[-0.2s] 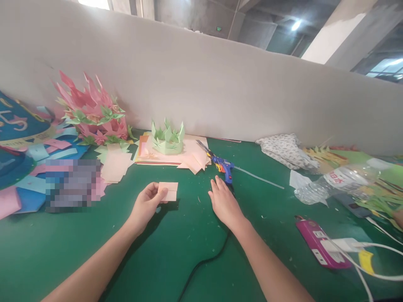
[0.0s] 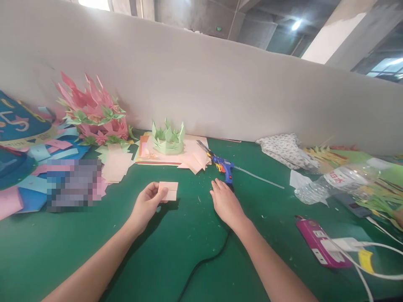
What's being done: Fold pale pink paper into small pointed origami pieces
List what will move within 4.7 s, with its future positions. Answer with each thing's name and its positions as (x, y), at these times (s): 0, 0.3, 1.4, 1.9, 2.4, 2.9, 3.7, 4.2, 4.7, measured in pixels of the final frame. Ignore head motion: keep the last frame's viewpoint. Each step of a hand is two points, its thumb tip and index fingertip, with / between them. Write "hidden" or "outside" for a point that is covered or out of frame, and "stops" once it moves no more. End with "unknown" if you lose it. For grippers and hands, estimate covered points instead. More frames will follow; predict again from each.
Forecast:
right hand: (212, 191)/(211, 183) (225, 190)/(216, 184) (231, 212)/(234, 234) (246, 211)/(251, 235) (225, 229)/(221, 230) (223, 264)/(221, 278) (174, 195)/(170, 187) (182, 187)/(177, 177) (181, 188)/(177, 182)

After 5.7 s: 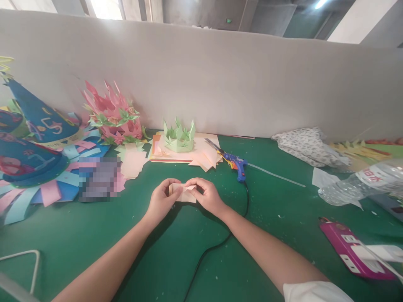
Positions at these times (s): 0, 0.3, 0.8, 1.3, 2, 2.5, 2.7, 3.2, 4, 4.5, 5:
right hand: (190, 187)/(186, 187) (190, 186)/(188, 186) (189, 186)/(189, 187) (189, 186)/(189, 187) (189, 188)/(187, 187) (189, 188)/(188, 188) (190, 189)/(187, 188) (186, 190)/(185, 182) (192, 190)/(189, 183) stops

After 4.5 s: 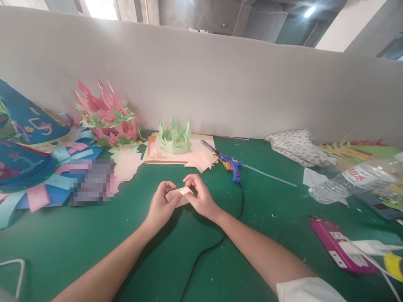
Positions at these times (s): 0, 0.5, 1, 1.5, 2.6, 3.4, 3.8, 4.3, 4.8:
pale pink folded paper: (180, 197) (180, 196) (174, 188) (173, 188) (172, 188) (173, 187) (171, 188) (179, 194) (173, 188)
left hand: (181, 194)/(176, 190) (182, 194)/(179, 190) (175, 185)/(174, 186) (174, 184)/(172, 186) (178, 189)/(174, 187) (178, 189)/(175, 187) (176, 187)/(172, 185) (181, 194)/(177, 193) (179, 191)/(174, 187)
right hand: (185, 191)/(185, 183) (186, 190)/(186, 182) (186, 190)/(182, 184) (187, 192)/(182, 196) (185, 195)/(177, 199) (186, 195)/(175, 199) (183, 202)/(183, 194) (186, 197)/(183, 184) (183, 195)/(181, 183)

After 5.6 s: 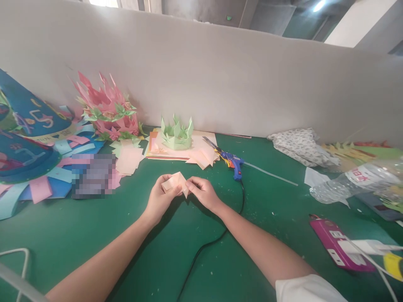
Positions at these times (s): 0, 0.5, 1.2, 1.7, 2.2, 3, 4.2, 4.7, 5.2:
pale pink folded paper: (176, 184) (178, 186) (176, 190) (176, 193) (176, 191) (180, 190) (178, 186) (180, 185) (186, 193)
left hand: (182, 184)/(175, 178) (182, 184)/(180, 178) (176, 179)/(178, 182) (178, 180)/(177, 182) (174, 177)/(174, 182) (175, 179)/(174, 181) (178, 181)/(173, 180) (178, 181)/(176, 178) (182, 185)/(178, 185)
right hand: (187, 182)/(187, 191) (186, 184)/(189, 192) (184, 186)/(187, 192) (185, 189)/(188, 195) (186, 183)/(186, 188) (187, 181)/(188, 186) (184, 187)/(190, 181) (186, 188)/(186, 183) (188, 181)/(186, 177)

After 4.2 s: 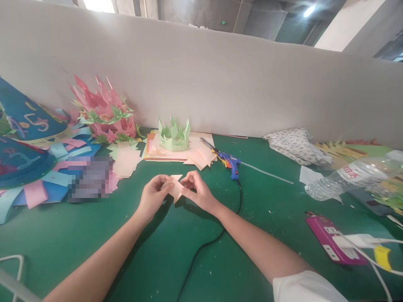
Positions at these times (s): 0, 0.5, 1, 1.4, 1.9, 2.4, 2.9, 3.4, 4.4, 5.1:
pale pink folded paper: (176, 188) (177, 187) (183, 194) (184, 196) (184, 197) (183, 199) (183, 199) (182, 201) (184, 200) (187, 206)
left hand: (175, 182)/(171, 181) (175, 182)/(174, 180) (180, 187)/(176, 187) (181, 189)/(174, 184) (182, 190)/(175, 186) (180, 188)/(175, 187) (181, 187)/(179, 185) (180, 187)/(177, 190) (181, 193)/(180, 195) (182, 190)/(179, 199)
right hand: (182, 188)/(187, 182) (184, 189)/(184, 184) (186, 182)/(184, 178) (186, 183)/(187, 188) (184, 184)/(185, 188) (183, 185)/(183, 187) (184, 184)/(182, 188) (186, 182)/(182, 190) (185, 184)/(185, 190) (183, 187)/(185, 192)

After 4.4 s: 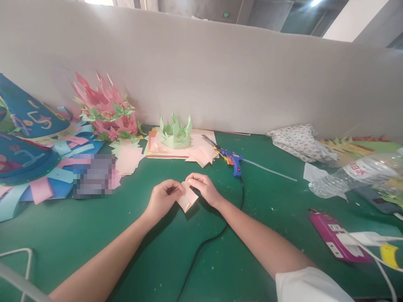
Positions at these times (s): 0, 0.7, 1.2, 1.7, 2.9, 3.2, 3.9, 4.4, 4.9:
pale pink folded paper: (186, 197) (189, 203) (184, 187) (181, 183) (184, 189) stops
left hand: (183, 190)/(182, 192) (184, 186)/(181, 196) (183, 184)/(181, 189) (176, 179)/(169, 176) (180, 185)/(181, 185) (181, 185)/(182, 186) (180, 186)/(179, 189) (182, 186)/(176, 180) (182, 187)/(177, 178)
right hand: (187, 181)/(187, 187) (185, 184)/(187, 188) (189, 180)/(186, 175) (186, 190)/(185, 176) (186, 181)/(187, 182) (185, 181)/(188, 182) (186, 181)/(188, 183) (185, 183)/(186, 182) (186, 188)/(186, 177)

